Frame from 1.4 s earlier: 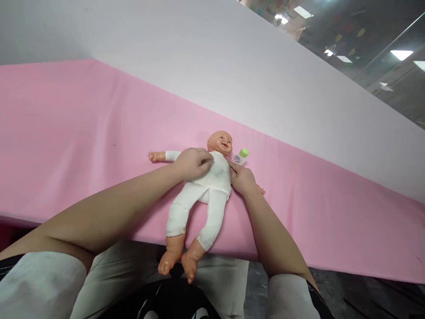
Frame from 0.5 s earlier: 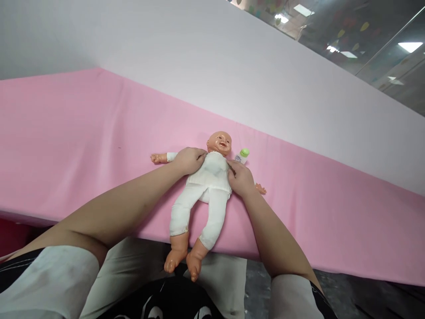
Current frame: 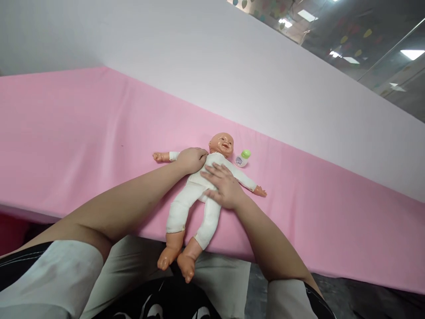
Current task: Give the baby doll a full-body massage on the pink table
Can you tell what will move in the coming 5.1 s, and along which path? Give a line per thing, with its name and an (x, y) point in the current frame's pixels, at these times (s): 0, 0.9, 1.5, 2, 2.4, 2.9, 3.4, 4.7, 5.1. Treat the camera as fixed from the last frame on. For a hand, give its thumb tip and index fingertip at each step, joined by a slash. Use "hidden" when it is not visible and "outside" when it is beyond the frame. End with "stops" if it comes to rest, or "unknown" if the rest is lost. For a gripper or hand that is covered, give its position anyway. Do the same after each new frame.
left hand: (205, 155)/(208, 156) (174, 151)/(167, 145) (177, 141)/(173, 140) (173, 141)/(171, 139) (174, 139)/(173, 139) (175, 141)/(172, 140) (173, 142)/(174, 138) (175, 142)/(172, 141) (175, 139)/(173, 140)
right hand: (202, 193)/(200, 174) (257, 191)/(254, 184) (263, 172)/(263, 167) (261, 172)/(264, 172) (261, 169)/(261, 171) (258, 172)/(261, 175) (259, 174)/(259, 170) (256, 174)/(259, 176) (258, 170)/(258, 175)

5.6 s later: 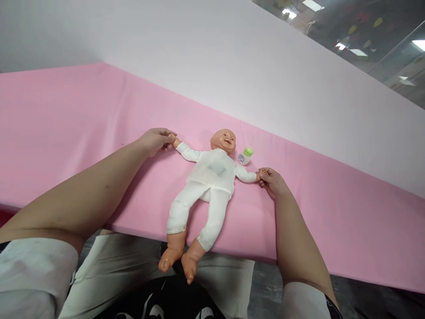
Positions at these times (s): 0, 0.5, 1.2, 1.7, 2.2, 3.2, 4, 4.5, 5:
left hand: (177, 141)/(176, 137) (176, 138)/(176, 138) (178, 138)/(175, 139) (177, 142)/(177, 138) (179, 137)/(174, 139) (191, 148)/(184, 140) (195, 152)/(192, 143) (187, 146)/(182, 142) (202, 173)/(207, 168)
right hand: (258, 174)/(260, 171) (261, 169)/(260, 171) (261, 168)/(262, 175) (261, 173)/(260, 169) (261, 168)/(261, 174) (254, 168)/(262, 164) (247, 170)/(254, 160) (254, 169)/(256, 165) (230, 186)/(227, 180)

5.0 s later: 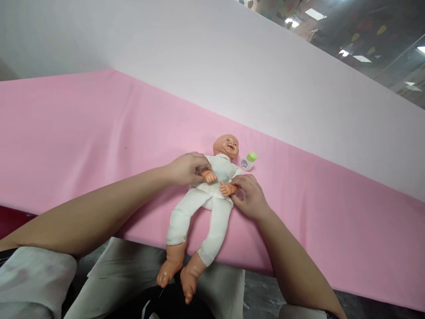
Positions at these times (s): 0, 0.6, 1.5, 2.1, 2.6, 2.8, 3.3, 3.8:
left hand: (204, 178)/(210, 174) (194, 151)/(192, 149) (205, 175)/(208, 172) (193, 152)/(192, 151) (192, 150)/(191, 146) (203, 164)/(204, 157) (204, 171)/(206, 167) (187, 144)/(182, 143)
right hand: (233, 192)/(229, 186) (261, 172)/(262, 167) (234, 193)/(231, 185) (260, 173)/(264, 165) (260, 172)/(264, 168) (244, 185)/(250, 176) (239, 186)/(242, 179) (258, 177)/(259, 175)

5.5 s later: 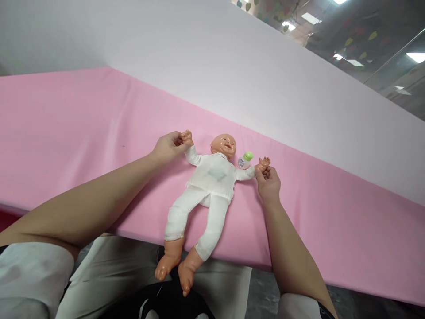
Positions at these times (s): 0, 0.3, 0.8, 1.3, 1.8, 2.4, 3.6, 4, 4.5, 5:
baby doll in white outfit: (212, 179) (212, 181) (212, 180) (212, 179) (212, 180) (212, 181) (220, 179) stops
left hand: (190, 147)/(187, 145) (206, 171)/(209, 165) (196, 153)/(195, 144) (187, 146)/(185, 141) (203, 175)/(209, 170) (186, 151)/(182, 145) (208, 210)/(228, 182) (210, 177)/(216, 161) (209, 202)/(221, 192) (208, 182)/(218, 178)
right hand: (257, 169)/(260, 167) (234, 181)/(234, 171) (250, 171)/(258, 162) unknown

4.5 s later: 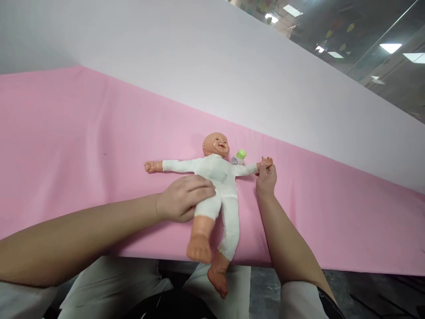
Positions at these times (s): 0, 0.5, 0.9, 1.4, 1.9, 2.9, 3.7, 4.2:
left hand: (206, 207)/(217, 195) (203, 185)/(213, 180) (201, 177)/(208, 175) (204, 204)/(215, 201) (201, 182)/(206, 178) (205, 216)/(212, 219) (204, 183)/(204, 184) (207, 204)/(208, 206)
right hand: (260, 163)/(260, 161) (253, 164)/(260, 161) (230, 175)/(226, 166) (255, 167)/(265, 163) (247, 167)/(252, 159) (249, 168)/(254, 165) (240, 168)/(243, 160) (250, 166)/(259, 162)

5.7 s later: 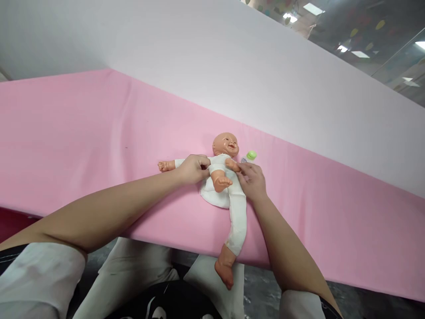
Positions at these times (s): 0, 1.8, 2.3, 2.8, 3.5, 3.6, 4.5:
baby doll in white outfit: (222, 182) (223, 182) (223, 184) (214, 178) stops
left hand: (211, 173)/(206, 175) (216, 219)/(211, 218) (204, 220)/(212, 216) (210, 168)/(202, 166) (209, 170)/(197, 143) (209, 171)/(198, 141) unknown

